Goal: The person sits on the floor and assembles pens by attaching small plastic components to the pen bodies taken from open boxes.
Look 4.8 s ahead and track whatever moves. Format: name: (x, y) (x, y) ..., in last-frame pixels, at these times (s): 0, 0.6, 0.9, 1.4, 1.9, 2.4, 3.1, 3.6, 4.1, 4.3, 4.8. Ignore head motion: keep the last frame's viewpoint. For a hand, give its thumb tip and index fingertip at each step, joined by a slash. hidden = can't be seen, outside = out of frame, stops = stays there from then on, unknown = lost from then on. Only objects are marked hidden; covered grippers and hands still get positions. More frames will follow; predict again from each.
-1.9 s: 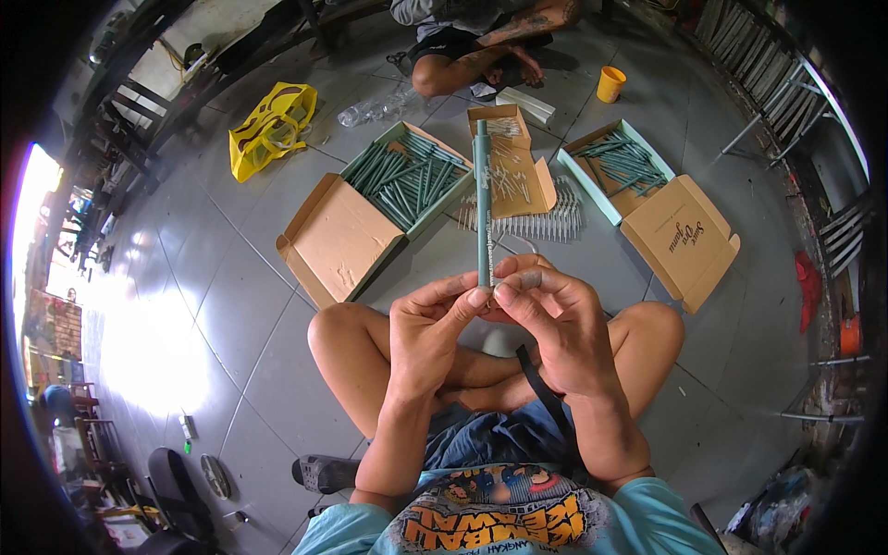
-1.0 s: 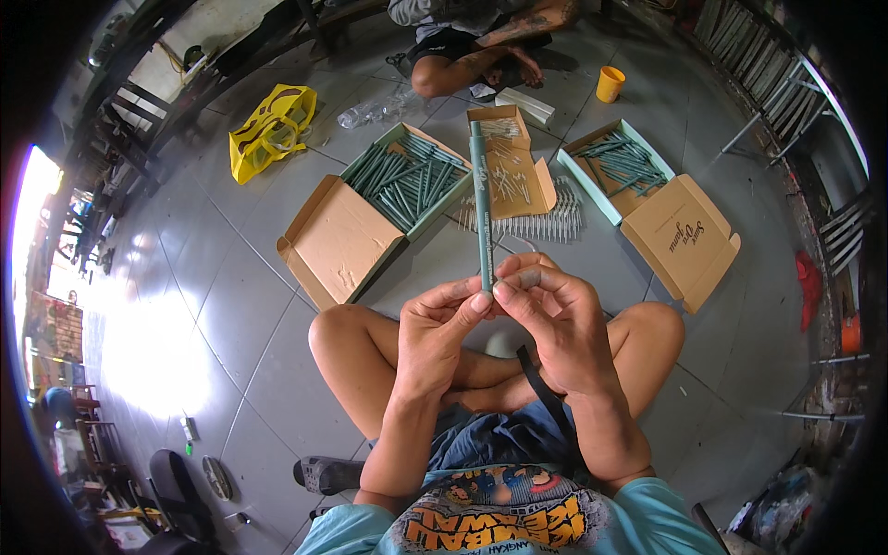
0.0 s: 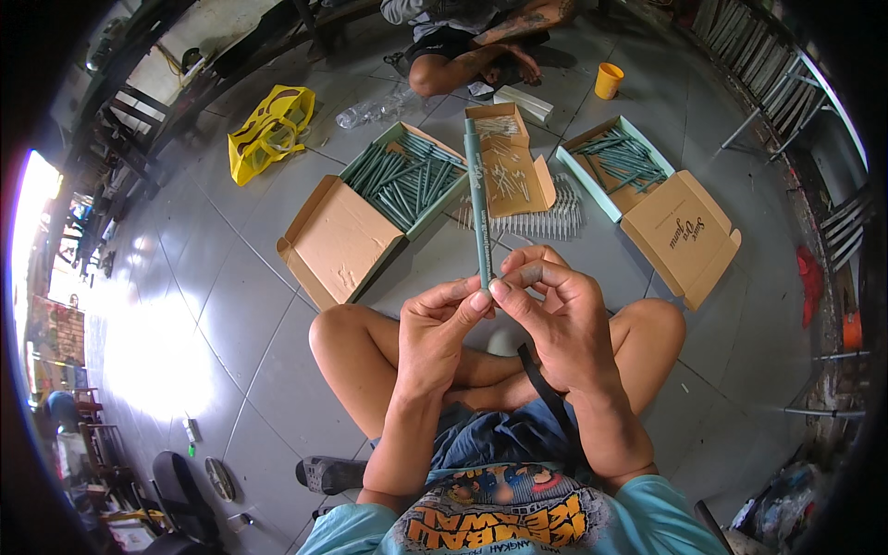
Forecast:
teal pen with white lettering: (479, 208) (479, 216) (484, 221) (501, 227) (499, 242) (517, 230) (522, 243) (517, 259) (512, 264) (511, 262) (527, 295)
left hand: (481, 299)/(485, 278) (479, 305)/(484, 286) (483, 307)/(492, 292) (486, 319)/(498, 304) (481, 323)/(503, 318) (485, 308)/(477, 286) (480, 307)/(473, 286) (482, 322)/(471, 308) (475, 328)/(465, 315) (481, 330)/(471, 313) (497, 356)/(511, 349)
right hand: (501, 292)/(495, 290) (502, 294)/(508, 283) (512, 239)/(503, 217) (490, 267)/(480, 261) (500, 272)/(488, 269) (497, 269)/(499, 266) (487, 299)/(477, 252) (500, 288)/(487, 278) (490, 306)/(484, 290) (490, 303)/(485, 290) (528, 303)/(518, 291)

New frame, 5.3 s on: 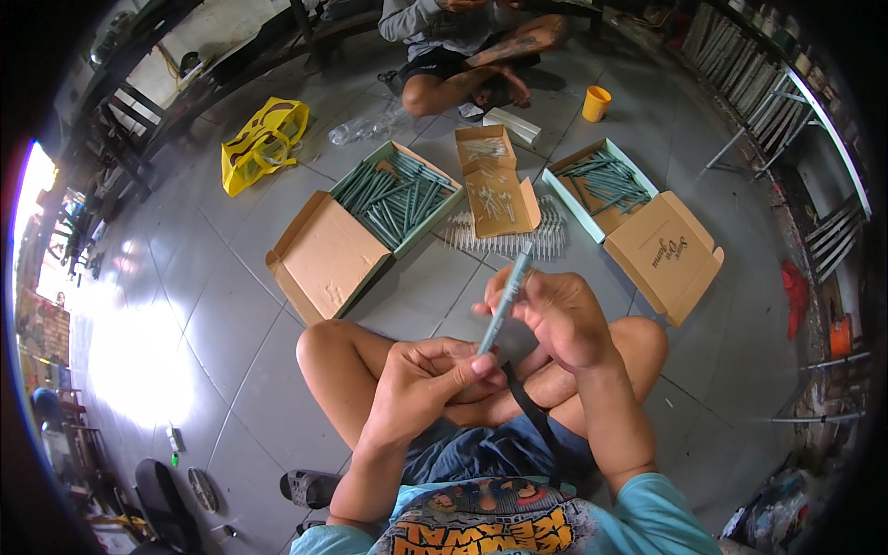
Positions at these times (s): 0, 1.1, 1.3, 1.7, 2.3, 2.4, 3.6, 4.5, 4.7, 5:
teal pen with white lettering: (502, 308) (504, 313) (503, 311) (507, 310) (500, 314) (495, 317) (495, 329) stops
left hand: (484, 362)/(489, 356) (481, 366)/(473, 346) (486, 360)/(478, 351) (496, 360)/(493, 354) (490, 356)/(492, 355) (487, 356)/(490, 355) (479, 363)/(487, 369) (483, 357)/(495, 361) stops
right hand: (527, 284)/(500, 300) (521, 277)/(507, 291) (523, 272)/(508, 282) (508, 284)/(496, 299) (506, 284)/(494, 311) (504, 282)/(491, 312) (505, 307)/(491, 324) (506, 315)/(496, 317) (509, 306)/(499, 313) (506, 328)/(498, 322)

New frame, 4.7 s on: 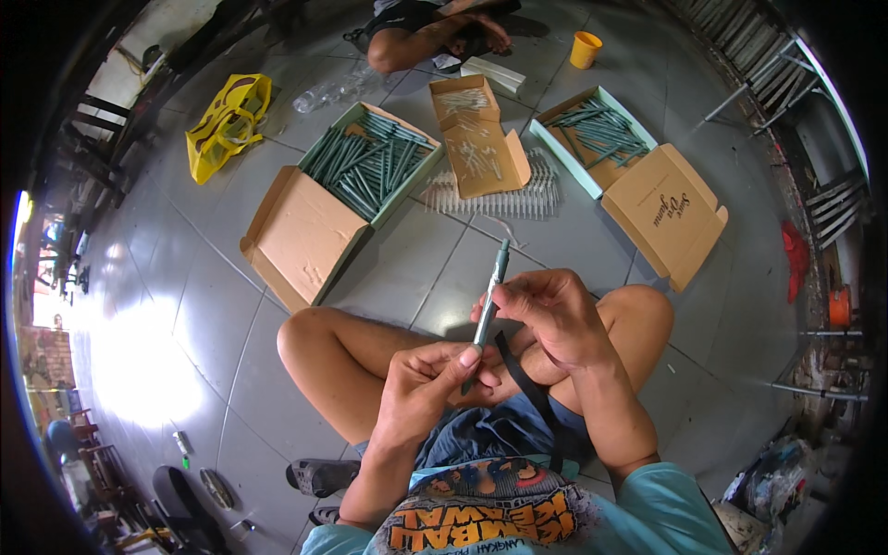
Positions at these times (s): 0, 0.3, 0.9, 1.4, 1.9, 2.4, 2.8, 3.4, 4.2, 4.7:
teal pen with white lettering: (487, 314) (487, 316) (503, 302) (507, 310) (496, 311) (513, 315) (516, 307) (511, 309) (479, 322) (464, 337)
left hand: (472, 354)/(488, 357) (479, 352)/(493, 352) (488, 356)/(501, 350) (492, 369)/(503, 354) (484, 372)/(505, 364) (489, 375)/(508, 364) (496, 370)/(506, 365) (480, 368)/(490, 363) (443, 322)/(447, 297) (463, 323)/(475, 317)
right hand: (497, 297)/(486, 303) (495, 319)/(486, 312) (504, 306)/(494, 308) (500, 325)/(492, 321) (485, 347)/(475, 349) (511, 307)/(499, 311) (512, 301)/(505, 304) (499, 322)/(484, 329) (483, 345)/(472, 344) (467, 363)/(458, 333)

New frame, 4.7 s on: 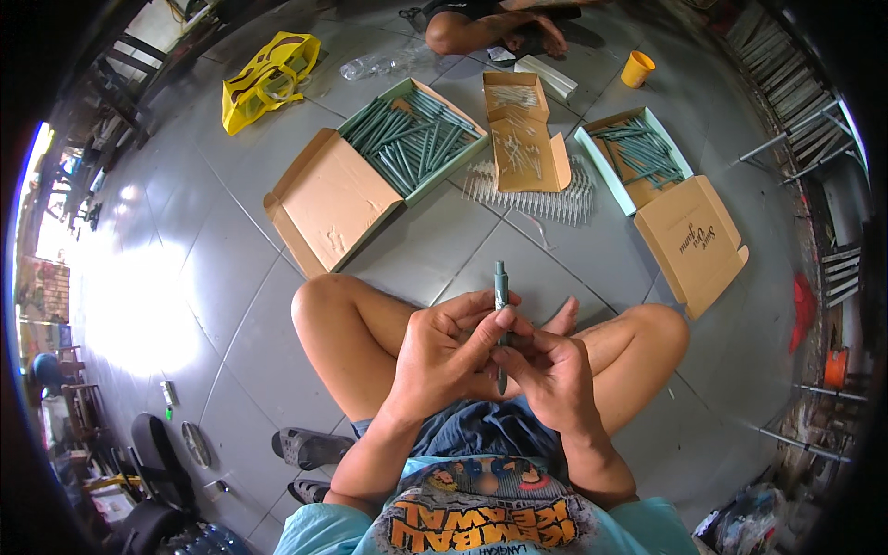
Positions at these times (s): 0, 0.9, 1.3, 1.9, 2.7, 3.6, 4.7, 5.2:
teal pen with white lettering: (501, 326) (489, 341) (490, 332) (487, 360) (493, 312) (523, 314) (510, 328) (524, 328)
left hand: (507, 311)/(515, 307) (492, 282)/(504, 306) (467, 259)/(496, 259) (483, 334)/(487, 338) (499, 344)/(513, 350) (518, 338)/(525, 352) (506, 340)/(515, 357) (520, 343)/(528, 357)
right hand: (499, 352)/(493, 321) (490, 363)/(479, 369) (497, 349)/(479, 359) (487, 370)/(471, 343) (505, 381)/(484, 367) (532, 289)/(523, 301) (515, 304)/(521, 332) (540, 287)/(538, 327)

